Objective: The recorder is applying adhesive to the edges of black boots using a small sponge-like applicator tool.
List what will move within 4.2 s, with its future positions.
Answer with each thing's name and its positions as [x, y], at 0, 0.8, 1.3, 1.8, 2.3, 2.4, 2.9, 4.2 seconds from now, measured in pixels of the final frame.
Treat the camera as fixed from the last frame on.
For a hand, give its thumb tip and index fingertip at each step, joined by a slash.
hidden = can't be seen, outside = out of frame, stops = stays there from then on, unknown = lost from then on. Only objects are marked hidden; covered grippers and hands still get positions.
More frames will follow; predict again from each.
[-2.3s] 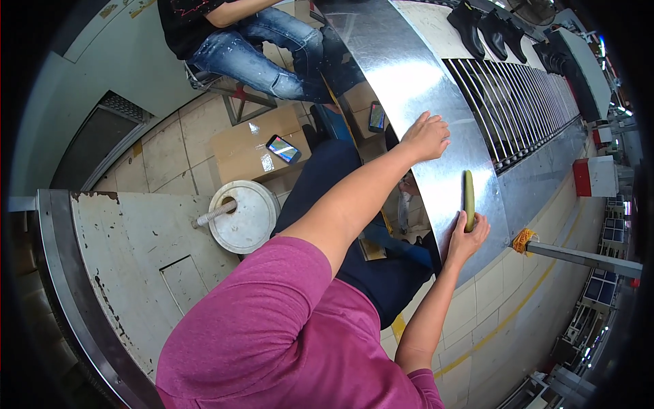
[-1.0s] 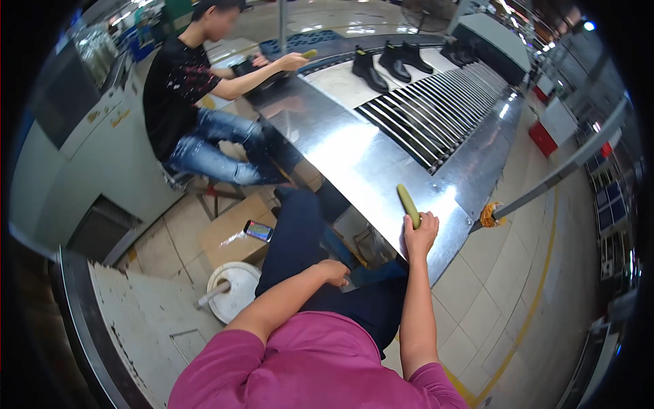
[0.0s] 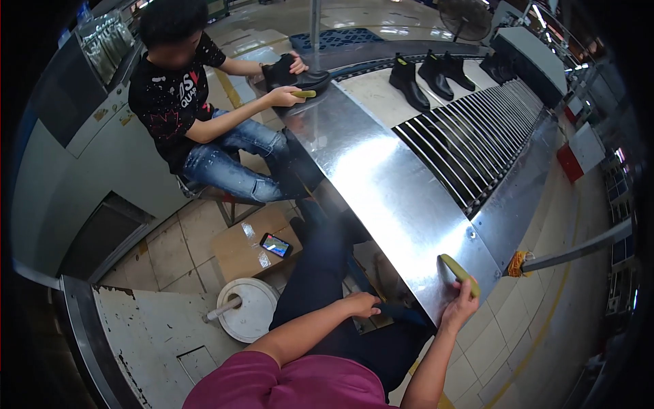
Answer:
olive-green tapered applicator stick: [460, 275] [434, 223] [443, 226] [434, 234] [429, 228] [426, 228] [419, 230] [477, 201]
black leather ankle boot: [408, 84] [408, 84] [408, 84] [408, 84] [408, 84] [409, 92] [398, 87] [417, 202]
left hand: [380, 313]/[380, 303] [397, 233]/[404, 225] [416, 168]/[418, 156] [424, 152]/[419, 154] [408, 101]/[398, 96] [408, 99]/[394, 92] [408, 86]/[387, 83] [404, 201]/[400, 197]
right hand: [467, 281]/[468, 277] [434, 208]/[439, 199] [445, 211]/[441, 202] [430, 222]/[433, 212] [417, 226]/[425, 212] [415, 227]/[424, 213] [408, 225]/[418, 214] [485, 180]/[477, 175]

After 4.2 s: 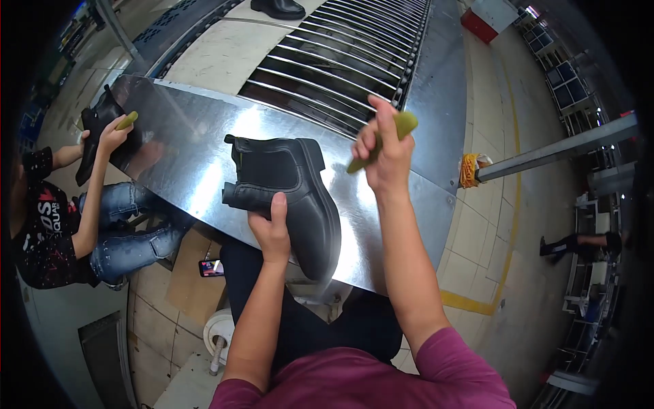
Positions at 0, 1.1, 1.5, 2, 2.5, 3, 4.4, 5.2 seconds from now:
olive-green tapered applicator stick: [382, 142] [364, 152] [360, 172] [372, 199] [377, 246] [336, 329] [347, 223] [352, 217]
black leather ankle boot: [291, 199] [306, 201] [310, 202] [301, 204] [301, 209] [303, 213] [278, 272] [293, 273]
left hand: [280, 195]/[276, 185] [299, 205]/[298, 198] [288, 204]/[289, 198] [303, 202]/[294, 192] [304, 198]/[295, 189] [303, 196]/[296, 190] [268, 300]/[242, 257] [260, 283]/[261, 269]
right hand: [383, 109]/[369, 103] [344, 126]/[334, 131] [344, 150]/[332, 156] [379, 176]/[361, 180] [398, 231]/[371, 230] [325, 338]/[320, 316] [352, 187]/[342, 190] [348, 186]/[343, 201]

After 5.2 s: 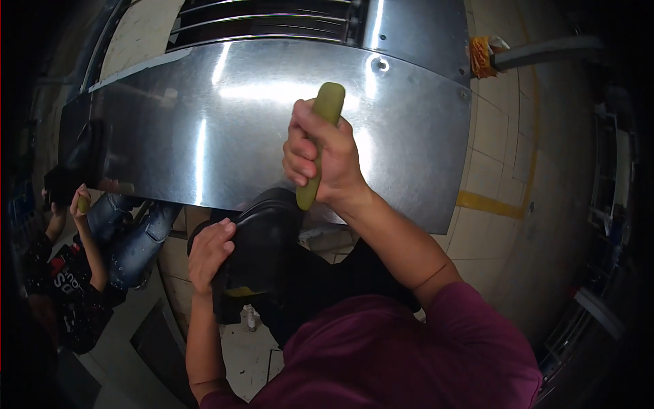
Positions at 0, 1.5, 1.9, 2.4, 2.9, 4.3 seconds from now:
olive-green tapered applicator stick: [319, 145] [291, 157] [452, 184] [397, 133] [393, 118] [241, 88]
black leather ankle boot: [255, 243] [271, 261] [325, 213] [320, 205] [317, 205] [300, 188]
left hand: [236, 254]/[231, 240] [273, 267]/[274, 264] [311, 239]/[332, 228] [321, 239]/[331, 222] [329, 238]/[333, 216] [331, 227]/[343, 217]
right hand: [301, 105]/[300, 126] [262, 137]/[266, 139] [441, 154]/[432, 151] [359, 117]/[362, 115] [375, 86]/[379, 95] [207, 90]/[225, 86]

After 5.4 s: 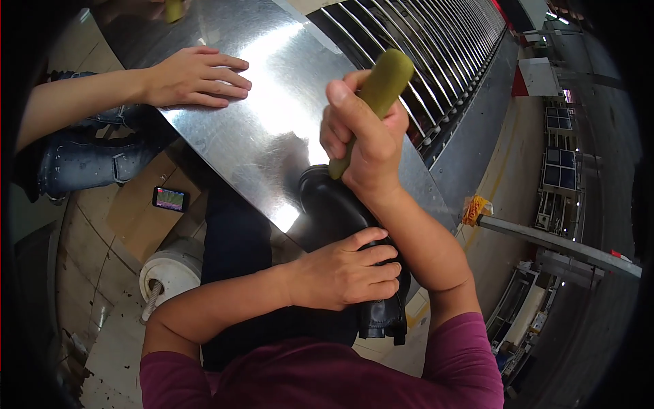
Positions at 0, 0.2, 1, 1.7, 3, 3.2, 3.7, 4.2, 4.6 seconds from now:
olive-green tapered applicator stick: [368, 112] [362, 107] [397, 135] [494, 273] [422, 252] [425, 246] [435, 201] [430, 239] [446, 230]
black leather ankle boot: [360, 243] [356, 245] [351, 246] [341, 178] [326, 195] [326, 198] [330, 191] [334, 184] [359, 199]
left hand: [371, 288]/[390, 286] [370, 289]/[391, 287] [354, 286]/[385, 282] [353, 226]/[358, 180] [387, 255]/[404, 224] [387, 257]/[403, 227] [386, 261]/[394, 232] [389, 258]/[394, 231] [336, 166]/[323, 79]
right hand: [336, 89]/[343, 94] [340, 77]/[343, 86] [371, 113]/[372, 121] [505, 255]/[499, 253] [436, 232]/[431, 230] [436, 226]/[431, 225] [437, 188]/[431, 188] [434, 225]/[428, 222] [467, 218]/[444, 207]

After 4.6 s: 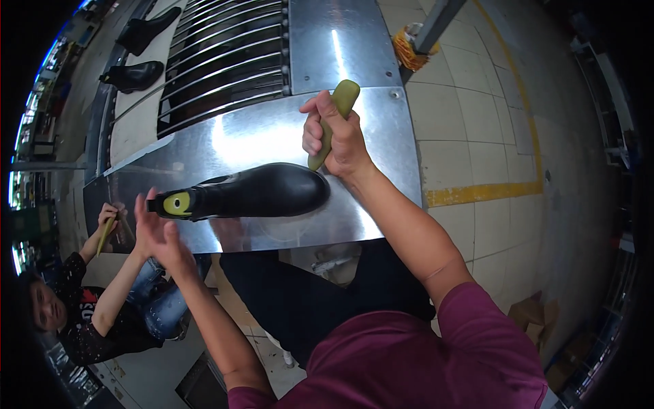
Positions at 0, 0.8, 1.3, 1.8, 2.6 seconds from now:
olive-green tapered applicator stick: [332, 124] [279, 114] [330, 131] [368, 156] [361, 123]
black leather ankle boot: [245, 193] [249, 197] [269, 220] [284, 228] [288, 231]
left hand: [172, 222]/[146, 196] [218, 227]/[189, 193] [245, 256]/[209, 234] [283, 282]/[237, 268] [291, 289]/[261, 259]
right hand: [327, 93]/[306, 113] [256, 116]/[265, 135] [308, 135]/[314, 146] [355, 141]/[350, 156] [339, 110]/[339, 125]

